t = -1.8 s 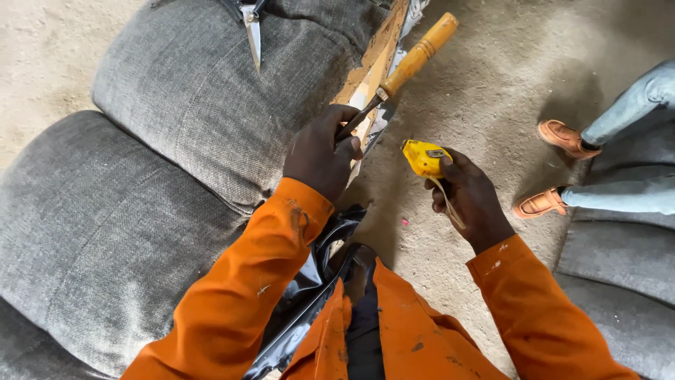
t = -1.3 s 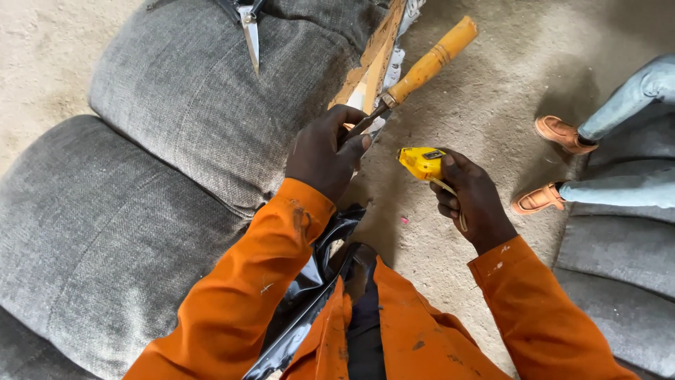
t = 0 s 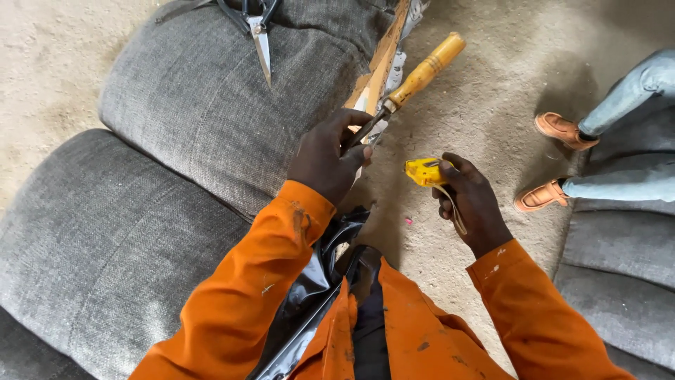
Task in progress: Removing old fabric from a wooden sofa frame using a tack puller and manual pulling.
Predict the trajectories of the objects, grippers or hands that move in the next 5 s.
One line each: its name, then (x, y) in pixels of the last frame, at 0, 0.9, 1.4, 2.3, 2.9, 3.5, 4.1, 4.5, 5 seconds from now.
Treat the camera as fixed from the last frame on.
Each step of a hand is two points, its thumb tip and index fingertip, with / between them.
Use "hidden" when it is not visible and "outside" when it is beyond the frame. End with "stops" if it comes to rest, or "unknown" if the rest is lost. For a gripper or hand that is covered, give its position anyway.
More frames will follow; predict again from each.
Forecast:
wooden-handled chisel: (392, 103) (406, 112) (430, 97) (436, 82) (434, 88) (397, 76) (318, 183) (290, 236) (243, 291)
yellow tape measure: (426, 172) (443, 183) (461, 189) (520, 175) (540, 147) (520, 144) (469, 137) hidden hidden
grey sofa upholstery fabric: (118, 248) (118, 248) (118, 248) (118, 248) (118, 248) (118, 248) (118, 248) (118, 248) (140, 252)
left hand: (366, 145)/(371, 120) (379, 146)/(380, 128) (399, 122)/(404, 109) (398, 113)/(415, 99) (396, 120)/(412, 105) (370, 107)/(376, 99) (211, 236)/(215, 222) (220, 338)/(230, 322) (179, 376)/(185, 374)
right hand: (444, 162)/(443, 154) (454, 174)/(458, 171) (462, 178)/(471, 176) (528, 160)/(529, 170) (592, 134)/(548, 143) (480, 42)/outside (325, 190)/(317, 182) (300, 237)/(303, 229) (244, 288)/(257, 288)

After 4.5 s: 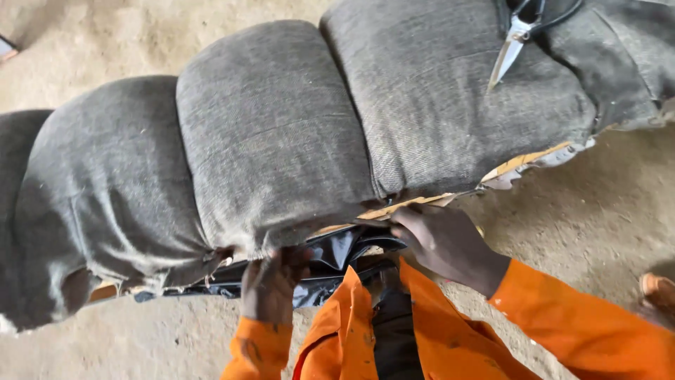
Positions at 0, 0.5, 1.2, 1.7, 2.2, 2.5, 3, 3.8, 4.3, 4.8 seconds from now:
wooden-handled chisel: (388, 223) (326, 235) (274, 239) (253, 234) (251, 234) (261, 248) (270, 249) (273, 236) (274, 229) (256, 243)
grey sofa upholstery fabric: (274, 137) (276, 142) (273, 147) (252, 150) (252, 138) (257, 147) (250, 148) (243, 148) (253, 136) (235, 144)
left hand: (279, 252)/(292, 245) (229, 250)/(233, 252) (195, 270)/(185, 274) (200, 271)/(203, 271) (207, 264)/(203, 286) (197, 266)/(209, 293) (197, 287)/(222, 284) (192, 265)/(203, 290) (197, 263)/(212, 272) (185, 289)/(222, 271)
right hand: (396, 231)/(403, 227) (328, 234)/(337, 241) (284, 242)/(283, 243) (255, 235)/(261, 239) (255, 232)/(248, 224) (257, 251)/(262, 239) (275, 253)/(279, 242) (262, 239)/(262, 245) (287, 233)/(267, 228) (257, 246)/(261, 247)

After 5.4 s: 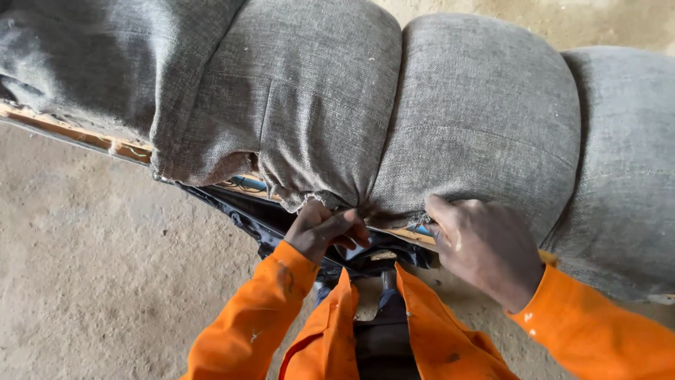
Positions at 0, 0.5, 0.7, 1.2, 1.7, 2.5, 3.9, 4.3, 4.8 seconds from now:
wooden-handled chisel: (432, 220) (448, 249) (452, 231) (448, 206) (449, 186) (456, 242) (457, 216) (449, 184) (437, 156)
grey sofa upholstery fabric: (477, 129) (478, 135) (484, 132) (483, 125) (487, 122) (482, 140) (479, 125) (470, 120) (458, 112)
left hand: (357, 213)/(363, 236) (326, 218)/(327, 217) (339, 215)/(332, 227) (347, 214)/(357, 218) (356, 210)/(374, 225) (366, 230)/(350, 223) (362, 215)/(335, 232) (349, 199)/(344, 221) (354, 193)/(345, 226)
right hand: (445, 231)/(431, 213) (468, 267)/(449, 239) (487, 242)/(447, 221) (475, 203)/(447, 199) (480, 179)/(455, 172) (488, 264)/(482, 224) (490, 232)/(476, 216) (517, 96)/(494, 106) (476, 19)/(462, 51)

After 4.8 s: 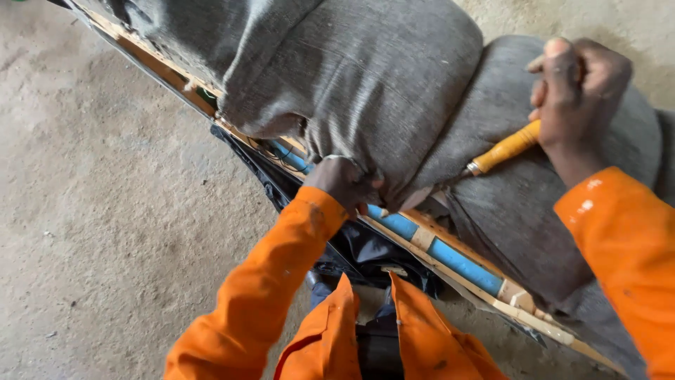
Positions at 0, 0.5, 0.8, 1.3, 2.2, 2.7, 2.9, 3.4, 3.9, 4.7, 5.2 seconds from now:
wooden-handled chisel: (476, 168) (455, 274) (482, 258) (476, 255) (481, 194) (479, 187) (483, 224) (568, 362) outside outside outside
grey sofa upholstery fabric: (512, 132) (529, 167) (530, 161) (515, 152) (510, 142) (504, 140) (521, 147) (541, 169) (546, 174) (536, 188) (536, 196)
left hand: (383, 182)/(365, 211) (372, 198)/(357, 219) (361, 196)/(357, 228) (371, 208)/(376, 223) (388, 217)/(395, 228) (370, 195)/(386, 216) (373, 196)/(384, 212) (474, 282)/(468, 256) (553, 297)/(543, 313) (546, 303)/(513, 303) (554, 307)/(531, 343)
right hand: (556, 38)/(533, 71) (460, 292)/(475, 274) (498, 287)/(502, 252) (494, 277)/(504, 255) (548, 106)/(544, 130) (523, 99)/(534, 121) (501, 226)/(528, 214) outside/(578, 367) outside outside outside

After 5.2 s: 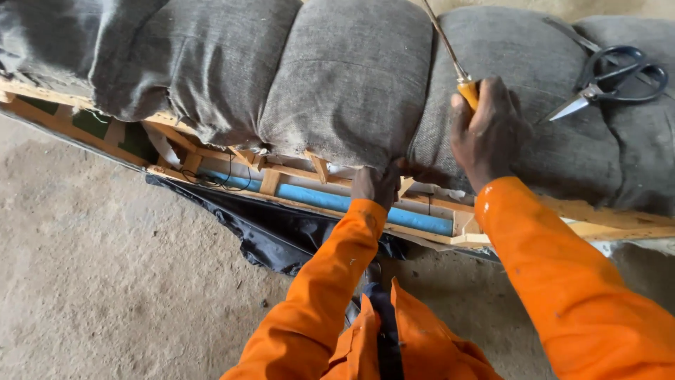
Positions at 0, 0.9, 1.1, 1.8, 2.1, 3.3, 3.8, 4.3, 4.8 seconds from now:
wooden-handled chisel: (465, 81) (545, 246) (550, 219) (530, 191) (522, 207) (508, 128) (510, 147) (493, 168) (458, 227)
grey sofa upholstery fabric: (348, 79) (356, 81) (364, 82) (367, 75) (357, 73) (364, 63) (362, 64) (359, 64) (356, 73)
left hand: (398, 158)/(396, 194) (428, 176)/(422, 178) (427, 180)/(416, 180) (382, 140)/(344, 151) (369, 144)/(339, 141) (351, 105)/(346, 138) (347, 107)/(347, 135) (347, 107)/(347, 136) (345, 112)/(343, 134)
right hand: (454, 99)/(476, 97) (561, 263)/(542, 236) (569, 236)/(540, 202) (546, 201)/(536, 187) (538, 216)/(531, 212) (527, 128)/(533, 133) (551, 136)/(509, 139) (498, 173)/(472, 157) (460, 244)/(455, 221)

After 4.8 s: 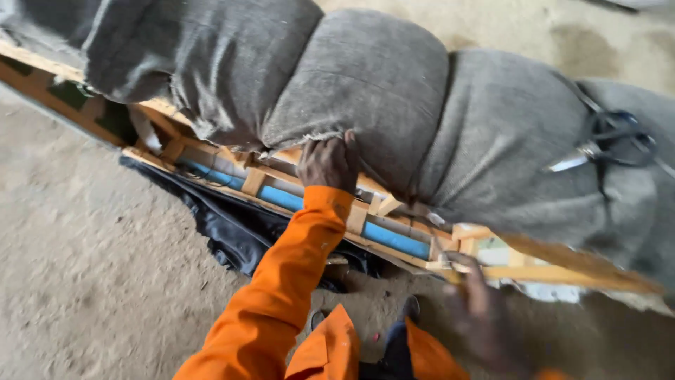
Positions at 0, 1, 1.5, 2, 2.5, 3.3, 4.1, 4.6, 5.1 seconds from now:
wooden-handled chisel: (445, 264) (514, 246) (501, 246) (507, 240) (504, 249) (512, 212) (501, 224) (556, 173) (492, 116)
grey sofa upholstery fabric: (364, 95) (376, 99) (375, 100) (373, 101) (375, 98) (370, 103) (364, 102) (364, 101) (374, 106)
left hand: (349, 132)/(342, 153) (348, 149)/(335, 172) (348, 151)/(333, 172) (348, 152)/(334, 173) (351, 168)/(343, 178) (428, 213)/(424, 228) (407, 206)/(408, 211) (409, 199)/(437, 211) (405, 201)/(409, 214)
right hand: (446, 282)/(442, 257) (521, 253)/(502, 227) (509, 245)/(488, 231) (515, 245)/(495, 227) (507, 245)/(488, 236) (519, 211)/(513, 195) (504, 231)/(515, 223) (564, 177)/(542, 185) (499, 123)/(482, 122)

